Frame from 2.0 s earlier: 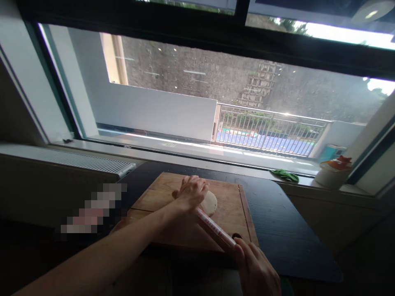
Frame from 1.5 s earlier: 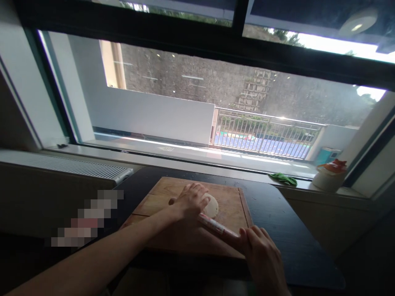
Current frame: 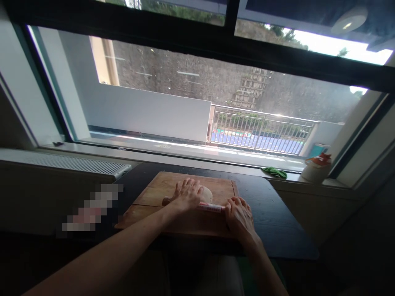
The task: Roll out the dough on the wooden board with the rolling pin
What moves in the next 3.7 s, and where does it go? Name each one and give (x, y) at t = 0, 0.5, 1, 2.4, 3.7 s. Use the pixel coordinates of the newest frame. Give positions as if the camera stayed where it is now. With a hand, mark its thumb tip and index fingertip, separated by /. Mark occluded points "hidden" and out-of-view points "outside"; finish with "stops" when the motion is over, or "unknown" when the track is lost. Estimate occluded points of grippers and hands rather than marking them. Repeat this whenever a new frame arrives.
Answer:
pale dough: (204, 195) (204, 195) (202, 193) (198, 202) (204, 195)
left hand: (203, 188)/(201, 184) (202, 179)/(199, 184) (195, 179)/(197, 178) (200, 185)/(199, 187) (203, 192)/(200, 186)
right hand: (230, 204)/(227, 203) (226, 187)/(225, 192) (226, 194)/(223, 197) (220, 185)/(220, 182) (224, 191)/(222, 190)

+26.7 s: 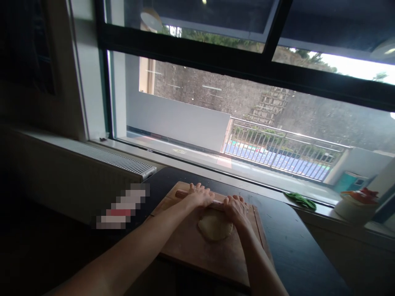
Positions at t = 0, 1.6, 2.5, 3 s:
left hand: (214, 200)/(212, 198) (213, 190)/(209, 191) unknown
right hand: (228, 198)/(228, 203) (225, 192)/(225, 195) (221, 194)/(221, 202) (223, 200)/(221, 204)

